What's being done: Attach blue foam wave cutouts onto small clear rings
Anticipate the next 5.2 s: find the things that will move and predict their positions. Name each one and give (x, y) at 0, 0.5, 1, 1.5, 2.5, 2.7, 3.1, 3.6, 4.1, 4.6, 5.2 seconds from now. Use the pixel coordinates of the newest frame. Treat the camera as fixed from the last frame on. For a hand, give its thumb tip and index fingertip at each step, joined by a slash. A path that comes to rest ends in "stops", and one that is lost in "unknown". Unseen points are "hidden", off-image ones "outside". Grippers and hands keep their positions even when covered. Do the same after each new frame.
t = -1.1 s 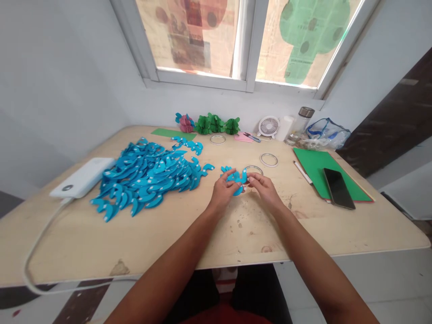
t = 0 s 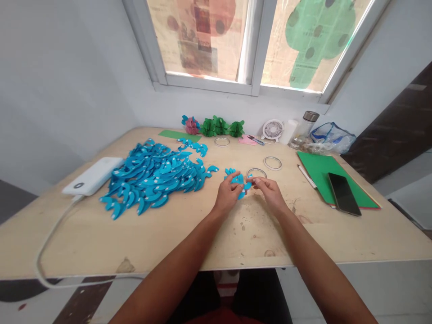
blue foam wave cutout: (245, 190) (246, 187) (236, 173) hidden hidden hidden hidden hidden hidden hidden hidden
blue foam wave cutout: hidden hidden hidden hidden (238, 185) (242, 187) (245, 190) (239, 181) (238, 182) (238, 183) (242, 182)
left hand: (246, 185)/(241, 173) (243, 188)/(240, 172) (230, 173)/(220, 160) (215, 183)/(214, 165) (236, 195)/(236, 173) (240, 197)/(242, 176) (241, 191)/(233, 170) (245, 185)/(239, 164) (242, 185)/(239, 165) (243, 185)/(238, 166) (246, 185)/(237, 167)
right hand: (255, 179)/(247, 181) (257, 178)/(250, 178) (258, 177)/(251, 172) (256, 178)/(251, 174) (252, 182)/(248, 177) (252, 182)/(246, 178) (255, 180)/(247, 179) (253, 181)/(245, 178) (250, 181)/(242, 179) (250, 181)/(243, 178) (253, 180)/(248, 173)

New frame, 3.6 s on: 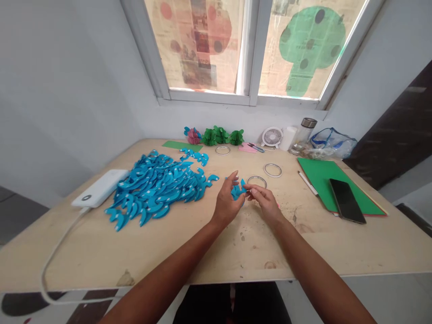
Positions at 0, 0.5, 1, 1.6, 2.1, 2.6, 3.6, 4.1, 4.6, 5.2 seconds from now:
blue foam wave cutout: (238, 191) (237, 192) (237, 193) (241, 191) (242, 190) (242, 191) (239, 201) (239, 201) (240, 205) (239, 206)
left hand: (244, 195)/(238, 173) (241, 195)/(238, 175) (242, 195)/(237, 175) (245, 194)/(236, 177) (244, 194)/(234, 177) (241, 193)/(233, 177) (242, 192)/(233, 179) (241, 194)/(234, 180) (244, 197)/(239, 184) (243, 196)/(237, 182)
right hand: (251, 191)/(244, 187) (248, 191)/(241, 188) (249, 191)/(242, 187) (252, 189)/(247, 183) (252, 189)/(246, 184) (249, 191)/(243, 185) (250, 191)/(243, 196) (248, 193)/(245, 198) (247, 193)/(250, 203) (245, 196)/(248, 204)

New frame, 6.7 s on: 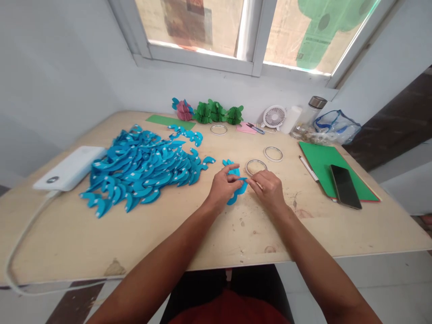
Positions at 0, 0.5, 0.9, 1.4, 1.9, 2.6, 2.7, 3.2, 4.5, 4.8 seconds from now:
blue foam wave cutout: (239, 191) (239, 191) (239, 191) (239, 191) (238, 190) (240, 185) (241, 185) (244, 181) (249, 182) (250, 183)
left hand: (245, 182)/(240, 167) (244, 182)/(241, 167) (244, 183)/(242, 167) (244, 183)/(242, 167) (244, 182)/(240, 165) (243, 178)/(237, 162) (243, 178)/(240, 161) (247, 182)/(248, 166) (245, 180)/(246, 162) (245, 184)/(248, 161)
right hand: (248, 180)/(251, 186) (246, 181)/(251, 187) (247, 182)/(250, 187) (246, 182)/(250, 188) (246, 182)/(250, 188) (251, 179)/(249, 185) (249, 181)/(247, 185) (250, 181)/(249, 186) (255, 173)/(253, 182) (259, 169)/(252, 177)

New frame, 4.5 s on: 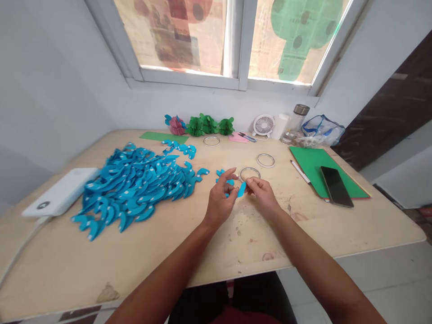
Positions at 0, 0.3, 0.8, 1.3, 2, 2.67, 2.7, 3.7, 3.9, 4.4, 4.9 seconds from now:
blue foam wave cutout: (242, 190) (242, 191) (247, 202) (248, 204) (247, 204) (244, 199) (243, 199) (236, 195) (233, 193) (234, 196) (234, 198)
left hand: (237, 188)/(236, 170) (237, 192)/(238, 169) (249, 195)/(239, 172) (249, 195)/(240, 173) (247, 196)/(248, 179) (245, 192)/(238, 173) (244, 191)/(236, 172) (235, 187)/(227, 168) (231, 185)/(223, 167) (234, 184)/(225, 167) (240, 188)/(226, 168)
right hand: (247, 180)/(246, 190) (250, 176)/(245, 184) (251, 178)/(245, 185) (250, 180)/(244, 185) (249, 180)/(243, 186) (251, 177)/(245, 183) (251, 177)/(245, 183) (248, 182)/(246, 183) (243, 185)/(240, 183) (241, 187)/(236, 189) (243, 186)/(239, 188)

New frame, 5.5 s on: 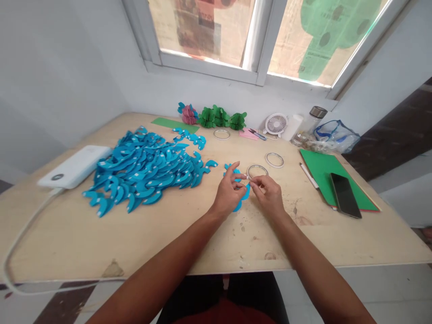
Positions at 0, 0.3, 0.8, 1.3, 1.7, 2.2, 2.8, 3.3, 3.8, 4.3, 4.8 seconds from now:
blue foam wave cutout: (243, 196) (243, 196) (246, 193) (241, 201) (239, 203) stops

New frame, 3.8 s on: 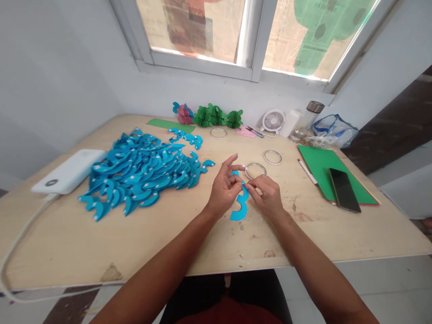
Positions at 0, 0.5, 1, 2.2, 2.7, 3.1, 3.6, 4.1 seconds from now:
blue foam wave cutout: (241, 205) (241, 205) (238, 205) (246, 201) (249, 194) stops
left hand: (243, 185)/(238, 157) (244, 185)/(238, 157) (245, 183)/(238, 156) (243, 185)/(246, 161) (250, 185)/(240, 163) (250, 188)/(243, 163) (251, 190)/(246, 165) (250, 188)/(241, 162)
right hand: (246, 185)/(247, 190) (246, 186)/(248, 191) (245, 186)/(248, 192) (247, 184)/(249, 189) (254, 176)/(255, 182) (255, 176)/(254, 176) (253, 178)/(255, 181) (254, 177)/(256, 181)

